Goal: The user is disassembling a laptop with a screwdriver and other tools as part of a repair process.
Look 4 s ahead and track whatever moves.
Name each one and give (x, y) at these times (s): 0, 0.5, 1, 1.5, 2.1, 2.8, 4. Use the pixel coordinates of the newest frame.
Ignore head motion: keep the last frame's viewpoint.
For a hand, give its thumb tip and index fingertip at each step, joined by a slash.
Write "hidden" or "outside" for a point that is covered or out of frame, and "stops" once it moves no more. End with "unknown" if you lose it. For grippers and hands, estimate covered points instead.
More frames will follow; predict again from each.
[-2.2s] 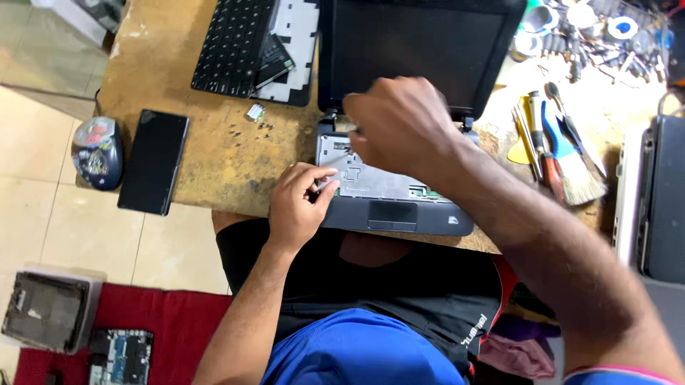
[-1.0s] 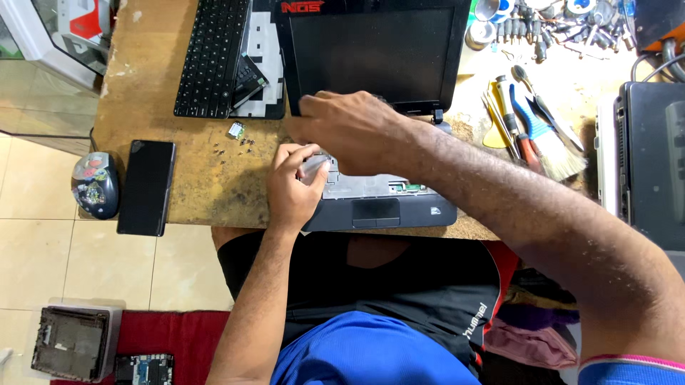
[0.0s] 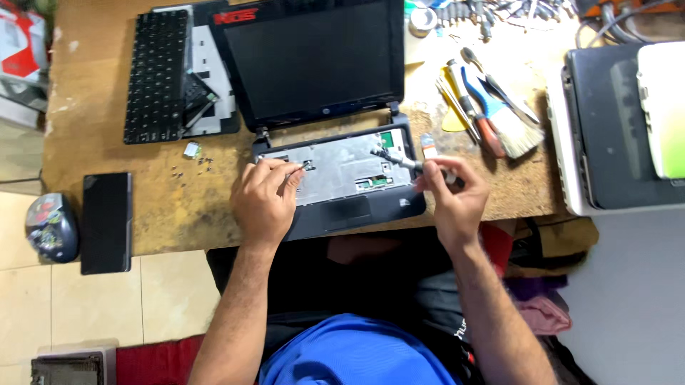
black and silver precision screwdriver: (412, 165) (412, 198) (400, 200) (402, 186) (395, 187) (292, 198) hidden
left hand: (302, 168)/(300, 169) (351, 187)/(345, 195) (350, 200)/(342, 206) (219, 164)/(207, 169) (173, 174)/(163, 169) (268, 219)/(252, 206) (270, 221)/(253, 219)
right hand: (427, 162)/(428, 159) (418, 191)/(420, 190) (403, 201)/(407, 193) (420, 184)/(420, 182) (409, 184)/(411, 183) (279, 198)/(287, 192) (250, 215)/(254, 211)

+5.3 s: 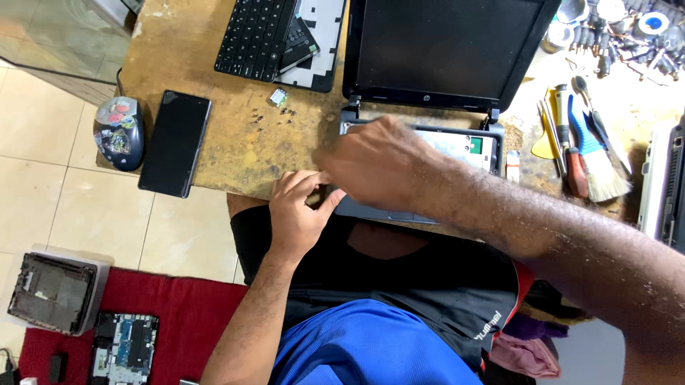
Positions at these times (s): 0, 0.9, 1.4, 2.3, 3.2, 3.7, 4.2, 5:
black and silver precision screwdriver: hidden hidden (374, 162) (400, 85) (372, 87) hidden hidden hidden
left hand: (342, 189)/(330, 180) (343, 193)/(331, 179) (348, 186)/(343, 173) (246, 123)/(244, 121) (342, 153)/(337, 138) (343, 154)/(339, 144) (344, 156)/(339, 143) (351, 152)/(344, 136)
right hand: (342, 176)/(351, 179) (338, 185)/(339, 173) (380, 167)/(375, 160) (392, 89)/(430, 49) (370, 96)/(390, 51) (342, 101)/(381, 99) (334, 118)/(341, 90) (370, 109)/(333, 91)

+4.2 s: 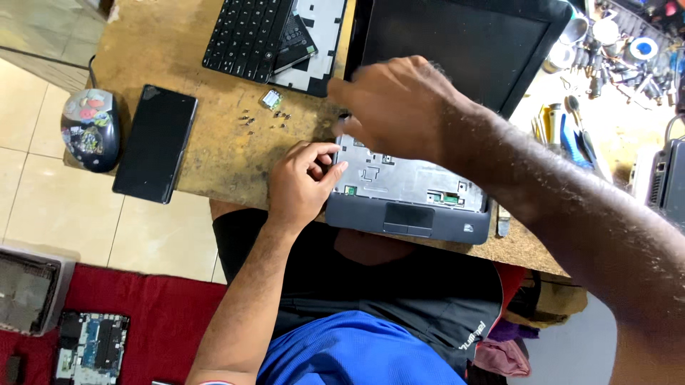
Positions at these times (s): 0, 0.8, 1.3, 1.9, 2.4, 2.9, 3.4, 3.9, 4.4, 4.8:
black and silver precision screwdriver: hidden hidden hidden (388, 113) (416, 168) (421, 172) (426, 165) (461, 144) (545, 201) (535, 200)
left hand: (342, 164)/(338, 151) (349, 161)/(343, 144) (345, 161)/(338, 144) (345, 159)/(339, 144) (359, 172)/(359, 164) (366, 166)/(363, 163) (254, 139)/(245, 139) (375, 193)/(360, 162) (399, 213)/(392, 166) (394, 212)/(380, 154)
right hand: (336, 127)/(344, 97) (374, 120)/(338, 100) (388, 110)/(341, 103) (389, 119)/(379, 114) (423, 162)/(423, 159) (426, 169)/(428, 165) (439, 162)/(440, 158) (472, 159)/(478, 156) (543, 204)/(552, 212) (480, 180)/(496, 164)

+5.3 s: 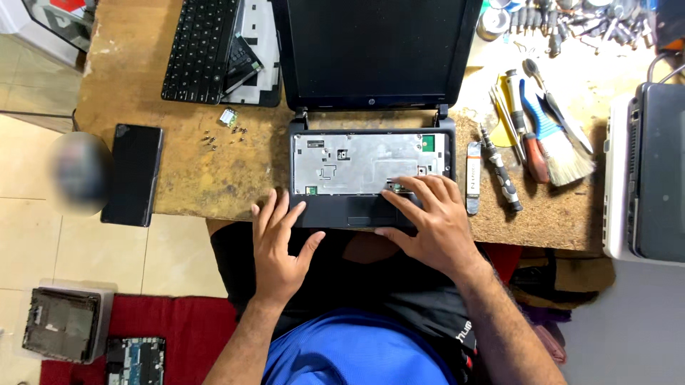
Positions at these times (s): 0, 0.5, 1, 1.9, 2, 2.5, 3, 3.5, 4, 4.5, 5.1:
black HP netbook laptop: (371, 110) (371, 110) (371, 110) (371, 110) (371, 110) (371, 110) (371, 110) (371, 110) (371, 110) (369, 106) (374, 174)
laptop palmrest top cover with metal plate: (370, 175) (370, 175) (370, 175) (370, 175) (370, 175) (370, 175) (370, 175) (370, 175) (370, 175) (369, 171) (370, 209)
small white plastic bottle: (492, 24) (492, 24) (513, 35) (526, 45) (526, 44) (527, 43) (538, 42) stops
left hand: (324, 232)/(304, 204) (320, 229)/(302, 206) (315, 228)/(302, 206) (313, 229)/(300, 207) (313, 229)/(299, 206) (312, 227)/(297, 205) (312, 227)/(299, 208) (309, 229)/(288, 200) (298, 229)/(284, 202) (299, 223)/(275, 198) (258, 258)/(250, 218)
right hand: (379, 230)/(383, 194) (464, 116)/(474, 97) (489, 41)/(524, 25) (502, 54)/(540, 36) (502, 56)/(540, 39) (505, 49)/(556, 23) (505, 47)/(570, 12) (325, 233)/(328, 203) (330, 192)/(327, 152) (474, 11)/outside (445, 109)/(465, 104)

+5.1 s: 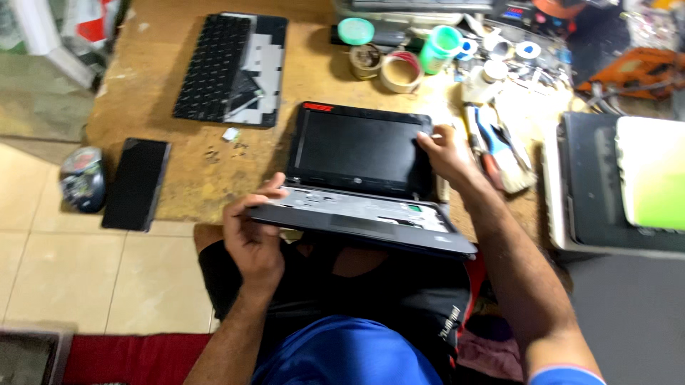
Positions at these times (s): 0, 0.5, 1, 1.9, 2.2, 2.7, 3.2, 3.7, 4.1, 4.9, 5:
black HP netbook laptop: (362, 180) (375, 164) (380, 167) (369, 165) (350, 168) (323, 171) (345, 165) (338, 170) (350, 168) (380, 162) (378, 161)
laptop palmrest top cover with metal plate: (359, 214) (374, 198) (372, 206) (371, 203) (376, 204) (345, 198) (406, 209) (366, 204) (359, 200) (381, 186) (384, 186)
yellow plastic scraper: (459, 146) (459, 146) (465, 155) (445, 127) (452, 94) (321, 147) (257, 197) (297, 228) (436, 233) (508, 215) (495, 230)
left hand: (275, 230)/(263, 203) (301, 199)/(299, 181) (306, 221)/(304, 195) (284, 212)/(294, 175) (277, 213)/(299, 201) (276, 210)/(293, 207) (282, 209)/(276, 178) (283, 208)/(260, 186) (278, 209)/(256, 182) (303, 194)/(302, 168) (308, 197)/(310, 168)
right hand: (417, 132)/(433, 129) (477, 148)/(481, 145) (469, 152)/(477, 156) (450, 143)/(452, 119) (452, 109)/(455, 102) (317, 178)/(319, 164) (266, 218)/(263, 198) (314, 228)/(299, 215) (465, 229)/(433, 221) (478, 200)/(480, 198) (467, 210)/(478, 214)

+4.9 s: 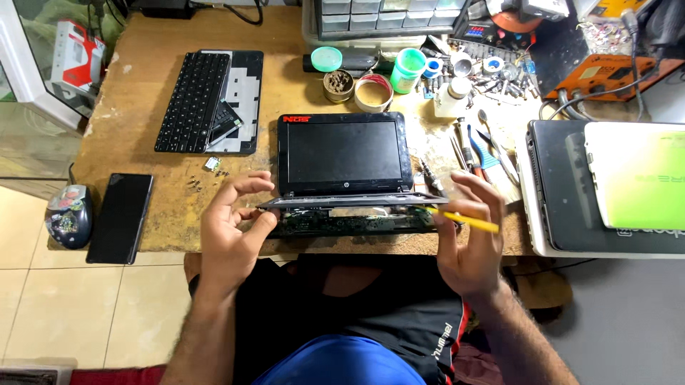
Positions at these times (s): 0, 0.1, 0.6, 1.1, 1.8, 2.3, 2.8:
black HP netbook laptop: (347, 176) (346, 176) (345, 175) (345, 175) (349, 196) (334, 160) (342, 162)
laptop palmrest top cover with metal plate: (353, 200) (356, 198) (356, 193) (358, 205) (351, 248) (342, 212) (244, 145)
yellow plastic scraper: (467, 220) (458, 235) (469, 240) (539, 201) (425, 233) (412, 194) (417, 195)
left hand: (275, 212)/(271, 187) (280, 215)/(280, 187) (284, 199)/(289, 184) (269, 215)/(275, 206) (276, 278)/(277, 236) (255, 221)/(266, 207) (173, 199)/(177, 208)
right hand: (439, 208)/(441, 205) (432, 217)/(443, 221) (445, 228)/(453, 230) (515, 208)/(529, 193) (417, 242)/(423, 219) (398, 204)/(414, 179) (401, 203)/(408, 188)

